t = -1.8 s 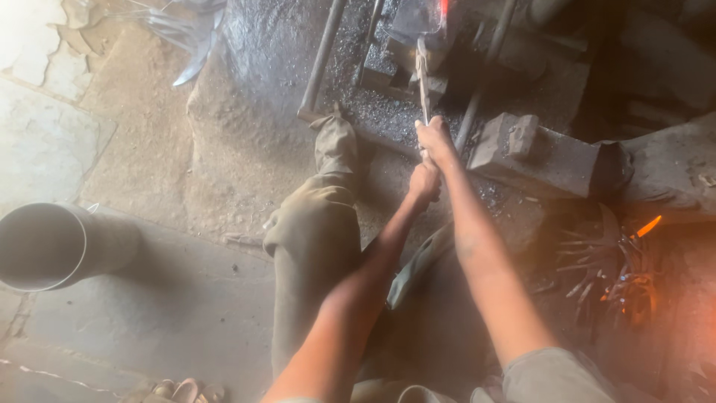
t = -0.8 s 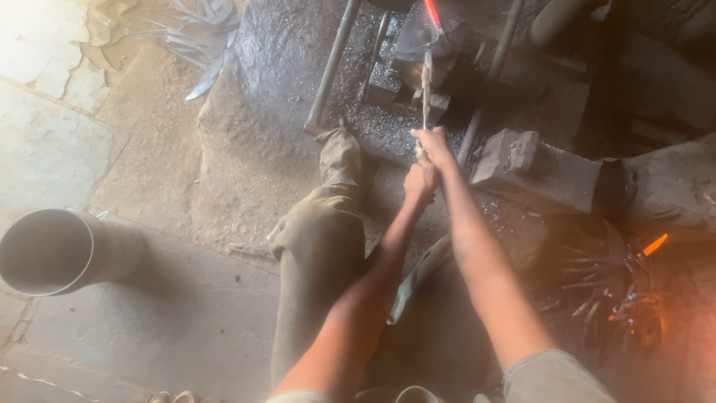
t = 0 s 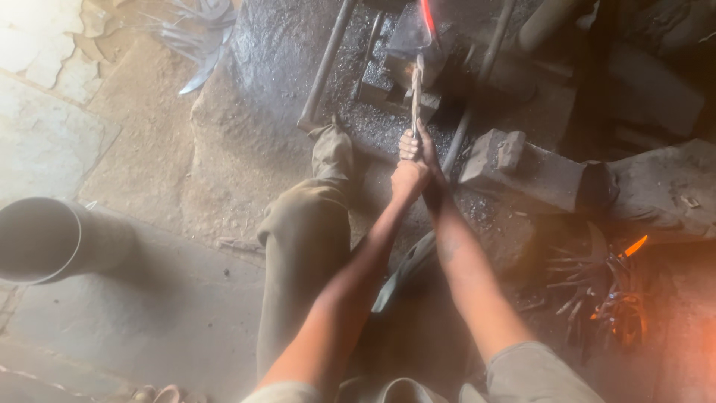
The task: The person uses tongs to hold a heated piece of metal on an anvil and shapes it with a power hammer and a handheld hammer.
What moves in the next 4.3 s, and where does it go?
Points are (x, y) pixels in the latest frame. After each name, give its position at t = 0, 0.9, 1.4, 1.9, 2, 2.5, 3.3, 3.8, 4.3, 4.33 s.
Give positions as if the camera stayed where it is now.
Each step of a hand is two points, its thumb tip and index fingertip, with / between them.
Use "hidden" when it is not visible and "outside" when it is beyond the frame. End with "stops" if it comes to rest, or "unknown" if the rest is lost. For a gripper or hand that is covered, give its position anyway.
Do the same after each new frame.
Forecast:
long metal tongs: (416, 107) (412, 131) (413, 139) (411, 145) (410, 148) (415, 143) (410, 130) (408, 139) stops
curved sickle blade with red-hot tang: (432, 43) (438, 66) (438, 75) (435, 75) (427, 68) (433, 65) (434, 68) (425, 58) (435, 76) (435, 74)
left hand: (418, 162)/(410, 175) (407, 191)/(401, 196) (407, 195)/(401, 204) (403, 200)/(407, 220) (402, 198)/(412, 218) (406, 194)/(413, 218) (398, 186)/(391, 195) (402, 194)/(404, 207) (403, 194)/(397, 204) (403, 194)/(397, 202)
right hand: (418, 119)/(412, 135) (415, 143)/(405, 151) (415, 149)/(411, 164) (403, 161)/(401, 177) (401, 162)/(401, 177) (406, 154)/(406, 172) (409, 143)/(401, 156) (400, 150)/(400, 166) (410, 149)/(406, 163) (411, 148)/(407, 161)

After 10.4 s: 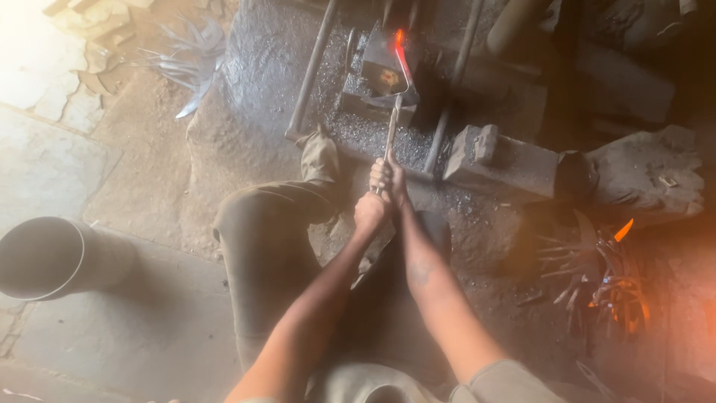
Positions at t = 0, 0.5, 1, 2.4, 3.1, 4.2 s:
left hand: (384, 190)/(379, 204) (386, 188)/(395, 211) (384, 193)/(378, 204) (386, 200)/(388, 217) (387, 197)/(383, 212) (386, 191)/(383, 206)

